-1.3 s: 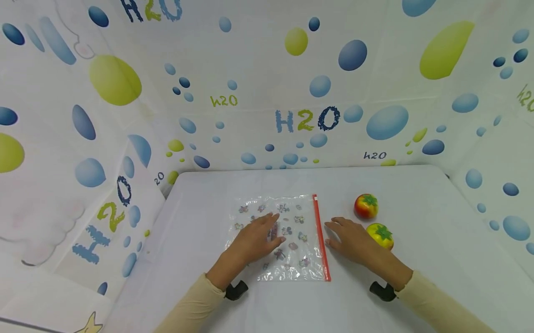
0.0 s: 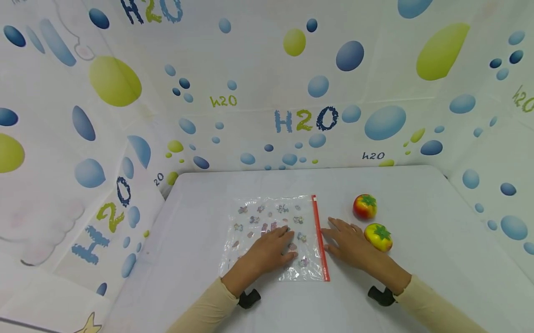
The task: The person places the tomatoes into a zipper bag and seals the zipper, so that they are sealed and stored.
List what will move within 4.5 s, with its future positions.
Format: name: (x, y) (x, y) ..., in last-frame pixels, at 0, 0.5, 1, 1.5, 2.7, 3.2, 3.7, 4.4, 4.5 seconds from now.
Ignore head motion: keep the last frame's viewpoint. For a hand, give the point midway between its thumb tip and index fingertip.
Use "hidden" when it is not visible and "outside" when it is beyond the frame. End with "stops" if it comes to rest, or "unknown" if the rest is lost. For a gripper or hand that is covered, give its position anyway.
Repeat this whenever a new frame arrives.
left hand: (288, 243) (289, 244) (289, 245) (289, 245) (303, 241) (298, 240) (291, 240) (280, 240) (279, 241)

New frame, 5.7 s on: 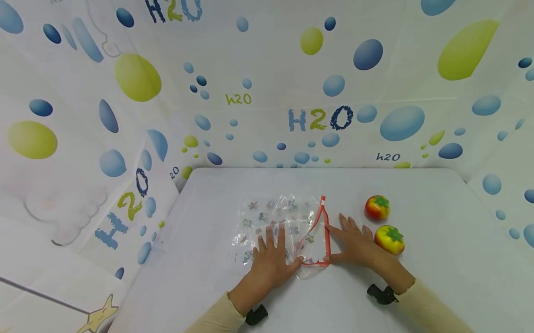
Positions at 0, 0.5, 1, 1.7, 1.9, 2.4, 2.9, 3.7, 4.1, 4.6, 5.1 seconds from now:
right hand: (320, 244) (319, 244) (321, 239) (348, 219) (355, 219) (371, 221) (386, 230) (389, 240) stops

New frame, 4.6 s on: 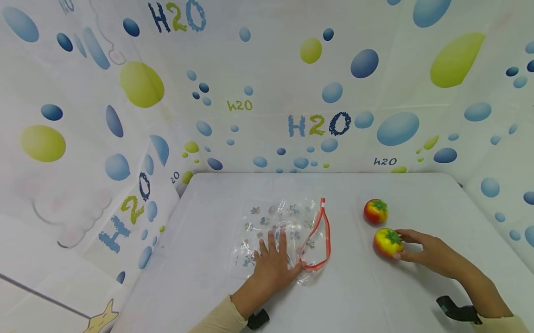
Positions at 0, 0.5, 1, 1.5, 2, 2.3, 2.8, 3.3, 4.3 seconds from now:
mostly yellow tomato: (388, 243) (386, 243) (383, 240) (365, 235) (343, 235) (336, 234) (326, 238) (321, 238) (310, 234)
right hand: (388, 243) (386, 243) (382, 241) (364, 237) (340, 237) (333, 236) (323, 240) (319, 239) (314, 241)

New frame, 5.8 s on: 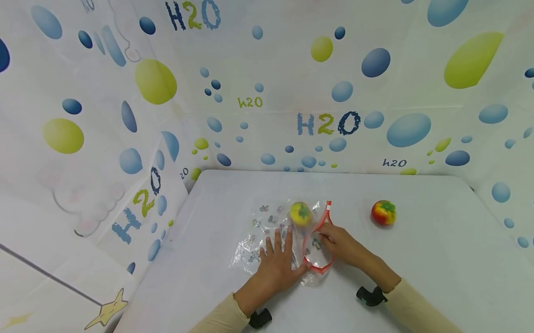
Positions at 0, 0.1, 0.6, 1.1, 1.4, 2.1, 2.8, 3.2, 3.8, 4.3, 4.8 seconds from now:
right hand: (311, 239) (311, 240) (311, 241) (317, 237) (324, 230) (349, 205) (376, 202) (382, 208) (384, 214) stops

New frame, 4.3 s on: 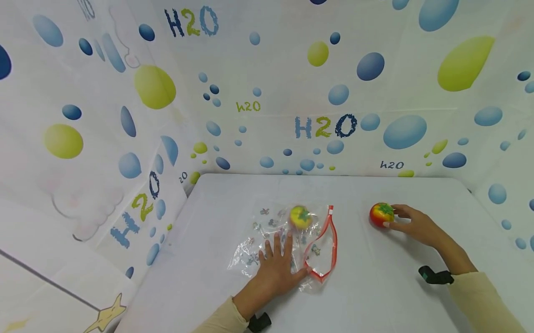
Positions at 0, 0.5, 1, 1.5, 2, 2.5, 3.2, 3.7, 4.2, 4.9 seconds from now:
mostly red tomato: (382, 216) (382, 215) (379, 215) (372, 219) (357, 223) (343, 233) (332, 243) (326, 246) (323, 247) (315, 243)
right hand: (382, 217) (382, 216) (379, 217) (370, 219) (354, 225) (342, 234) (330, 244) (323, 247) (322, 248) (318, 250)

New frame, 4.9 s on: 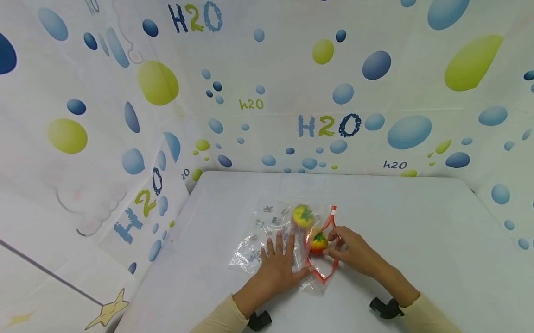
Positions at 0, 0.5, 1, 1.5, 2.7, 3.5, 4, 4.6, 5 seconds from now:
clear zipper bag with red seal: (290, 244) (289, 244) (289, 243) (290, 243) (294, 245) (295, 245) (295, 246) (291, 256) (292, 262)
mostly yellow tomato: (304, 216) (304, 216) (304, 216) (304, 216) (304, 216) (304, 216) (301, 216) (284, 222) (277, 232)
mostly red tomato: (317, 241) (313, 237) (310, 234) (312, 235) (317, 235) (317, 235) (316, 235) (307, 230) (302, 230)
left hand: (296, 250) (295, 250) (296, 250) (297, 250) (291, 231) (321, 203) (315, 205) (292, 203) (277, 207)
right hand: (320, 248) (316, 249) (316, 247) (320, 246) (332, 271) (323, 292) (329, 288) (338, 266) (340, 251)

